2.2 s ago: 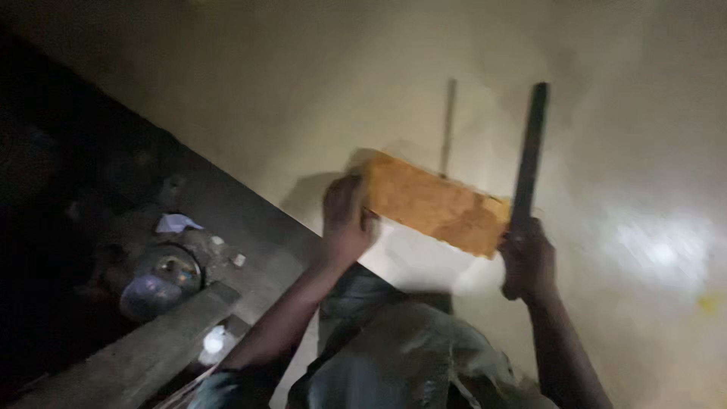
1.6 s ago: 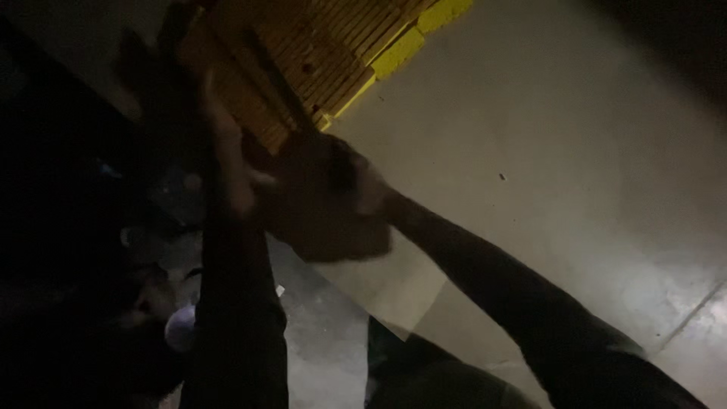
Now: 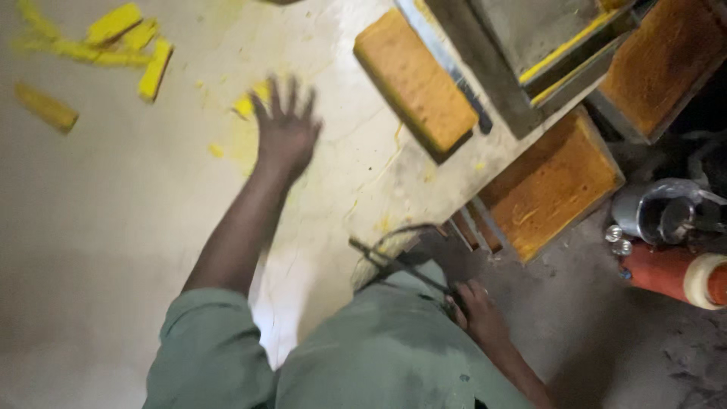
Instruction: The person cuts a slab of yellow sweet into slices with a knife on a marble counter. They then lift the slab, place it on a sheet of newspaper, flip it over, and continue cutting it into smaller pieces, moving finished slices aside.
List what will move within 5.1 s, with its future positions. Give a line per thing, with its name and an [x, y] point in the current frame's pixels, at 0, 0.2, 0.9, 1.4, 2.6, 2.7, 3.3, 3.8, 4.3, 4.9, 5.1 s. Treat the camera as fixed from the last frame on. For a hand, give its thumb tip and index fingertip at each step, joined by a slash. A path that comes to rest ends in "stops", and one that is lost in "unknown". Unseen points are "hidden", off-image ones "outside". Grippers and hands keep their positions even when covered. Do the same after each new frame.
orange-topped cake slab: [415, 83] [416, 88] [290, 195] [255, 239] [255, 326] [257, 323] [256, 322] stops
wooden-handled knife: [415, 275] [482, 236] [450, 183] [429, 217] [370, 306] [349, 286] [383, 279] [305, 252] [309, 238] [325, 260] [300, 256]
yellow cake offcut strip: [252, 100] [202, 20] hidden hidden hidden hidden hidden hidden hidden hidden hidden
left hand: [318, 126]/[312, 93] [422, 105]/[427, 85] [319, 211]/[277, 170] [338, 232]/[324, 190] [320, 273]/[288, 246] [317, 269]/[286, 243] [296, 259]/[277, 238] [304, 263]/[274, 240] [302, 266]/[273, 243] [301, 269]/[274, 246] [297, 273]/[266, 251]
right hand: [451, 299]/[458, 288] [494, 268]/[503, 266] [480, 210]/[483, 205] [440, 261]/[442, 246] [390, 361]/[395, 321] [379, 327]/[373, 305] [399, 317]/[401, 295] [347, 299]/[339, 272] [349, 282]/[343, 259] [366, 309]/[358, 278] [341, 304]/[334, 275]

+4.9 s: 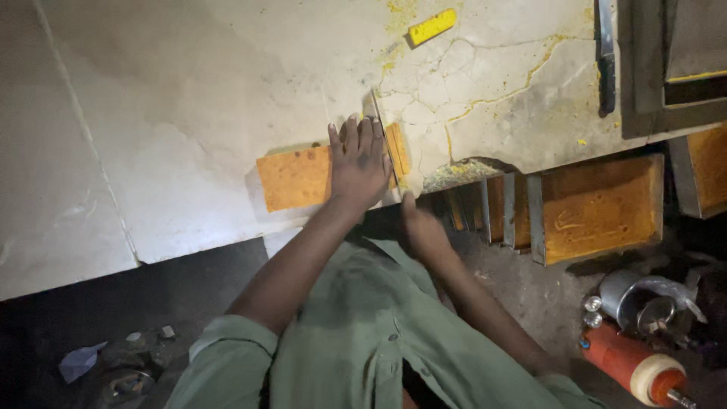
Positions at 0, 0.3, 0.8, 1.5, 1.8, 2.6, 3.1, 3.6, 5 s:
wooden-handled knife: [393, 168] [385, 146] [378, 132] [369, 129] [394, 209] [374, 163] [380, 200] [383, 218] [364, 205]
left hand: [385, 155]/[373, 121] [382, 155]/[368, 118] [377, 153]/[363, 116] [368, 154]/[357, 117] [369, 163]/[355, 127] [360, 161]/[346, 124] [356, 163]/[342, 128] [351, 164]/[337, 129] [339, 167]/[323, 132]
right hand: [408, 229]/[414, 199] [397, 208]/[405, 180] [387, 204]/[398, 169] [383, 202]/[391, 170] [404, 268]/[411, 229] [382, 224]/[391, 186] [395, 254]/[402, 220] [381, 271]/[391, 231] [375, 260]/[377, 233]

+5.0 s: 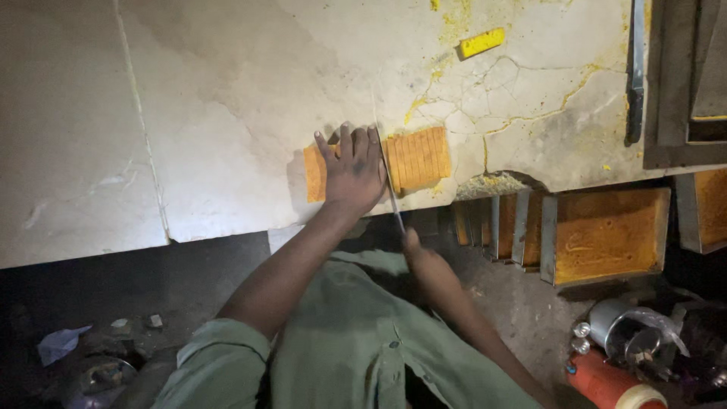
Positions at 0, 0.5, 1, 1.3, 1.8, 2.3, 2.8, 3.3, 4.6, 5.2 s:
wooden-handled knife: [395, 207] [400, 213] [371, 141] [387, 209] [386, 208] [361, 142] [367, 158] [367, 198] [374, 226] [359, 216]
left hand: [379, 166]/[368, 131] [375, 166]/[363, 128] [369, 161]/[358, 124] [368, 167]/[358, 130] [363, 166]/[352, 128] [359, 164]/[348, 125] [354, 164]/[344, 126] [351, 166]/[337, 128] [341, 166]/[332, 133] [335, 165]/[325, 130]
right hand: [401, 263]/[405, 235] [404, 244]/[408, 239] [377, 215]/[387, 188] [394, 266]/[400, 228] [389, 253]/[395, 220] [366, 210]/[376, 175] [372, 221]/[382, 189] [371, 243]/[387, 242] [376, 268]/[384, 260] [356, 271]/[367, 233]

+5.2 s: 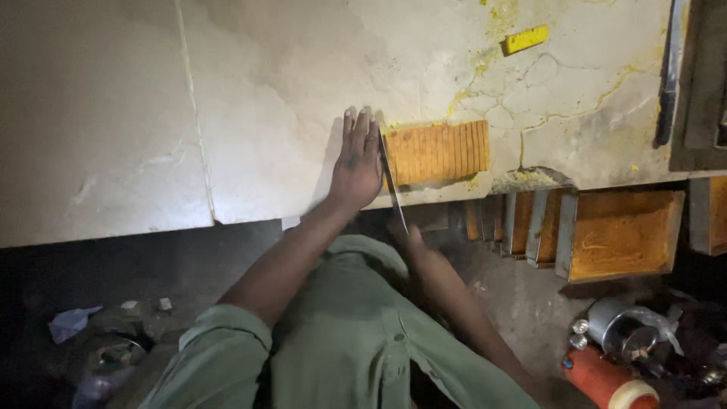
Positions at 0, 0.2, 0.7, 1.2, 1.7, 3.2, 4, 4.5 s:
wooden-handled knife: [398, 204] [386, 192] [393, 209] [369, 129] [373, 157] [362, 142] [363, 197] [405, 147]
left hand: [377, 153]/[371, 117] [376, 154]/[368, 116] [373, 155]/[365, 117] [367, 154]/[359, 113] [366, 156]/[356, 116] [351, 158]/[344, 127] [351, 158]/[347, 123] [331, 168]/[318, 134]
right hand: [393, 257]/[404, 221] [391, 244]/[398, 219] [393, 234]/[387, 226] [375, 200]/[384, 167] [378, 223]/[385, 193] [359, 214]/[374, 187] [371, 228]/[365, 251] [383, 218]/[395, 198]

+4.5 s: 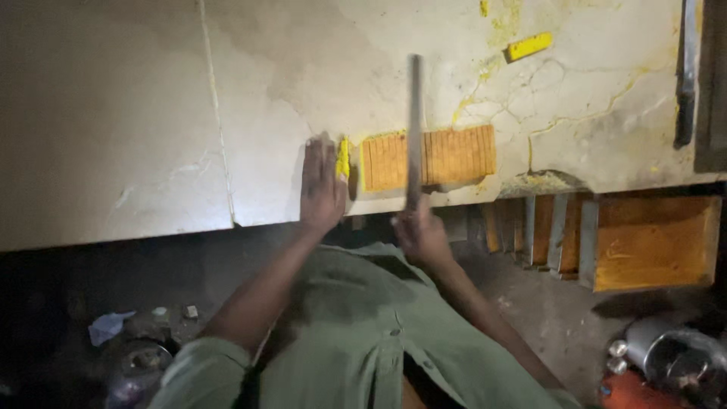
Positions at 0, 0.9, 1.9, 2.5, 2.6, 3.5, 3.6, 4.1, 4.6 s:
orange-topped cake slab: [428, 159] [294, 143] outside hidden hidden hidden hidden hidden hidden
wooden-handled knife: [415, 153] [347, 90] outside outside [452, 0] [486, 10] outside outside outside
yellow cake end slice: [528, 47] [528, 47] [528, 47] [528, 47] [528, 47] outside outside hidden hidden
yellow cake end slice: [343, 159] outside outside outside outside [456, 17] outside hidden hidden
left hand: [343, 175]/[331, 143] [252, 183]/[225, 158] outside [219, 205]/[199, 177] [241, 204]/[222, 175] [353, 97]/[328, 72] [352, 98]/[326, 74] [350, 100]/[322, 77] [353, 95]/[325, 68]
right hand: [394, 223]/[405, 203] [359, 143]/[366, 133] [33, 199]/[7, 183] [427, 31]/[429, 31] [452, 50]/[452, 47] [540, 13]/[528, 6] outside [315, 9]/outside outside

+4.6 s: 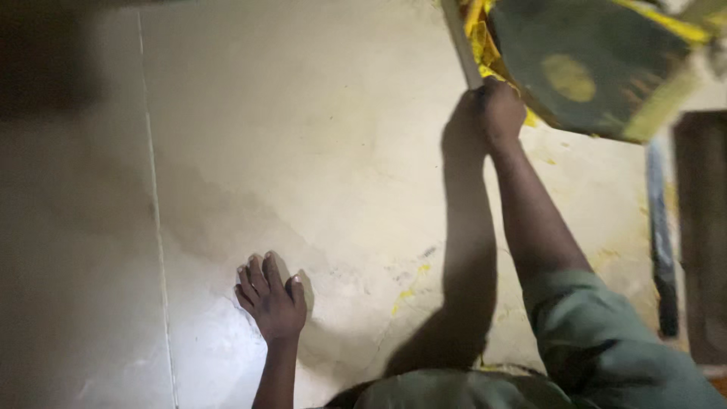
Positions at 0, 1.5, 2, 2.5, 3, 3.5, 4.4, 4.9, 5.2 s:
wooden-handled knife: [467, 57] [559, 234] stops
black-handled knife: [660, 239] [660, 239] [660, 239] [660, 239] [654, 233] [631, 277] [520, 209] [508, 241] [540, 298]
pile of yellow cake trimmings: [486, 48] hidden [543, 122] [543, 122] [543, 122] [543, 122] [543, 122] [543, 122] hidden
metal tray of baked cake: hidden outside outside outside [421, 332] [403, 363] [386, 322] [366, 324] [386, 304]
left hand: [297, 277]/[269, 255] [482, 362]/[463, 316] [504, 379]/[508, 338] outside [417, 368]/[404, 351] [332, 287]/[310, 270] [311, 243]/[299, 233] [315, 268]/[299, 245] [318, 265]/[311, 237]
right hand: [477, 87]/[479, 84] [570, 391]/[573, 389] outside outside [649, 283]/[658, 272] [617, 290]/[608, 284] [419, 231]/[391, 219] [524, 267]/[511, 250] [549, 328]/[542, 279]

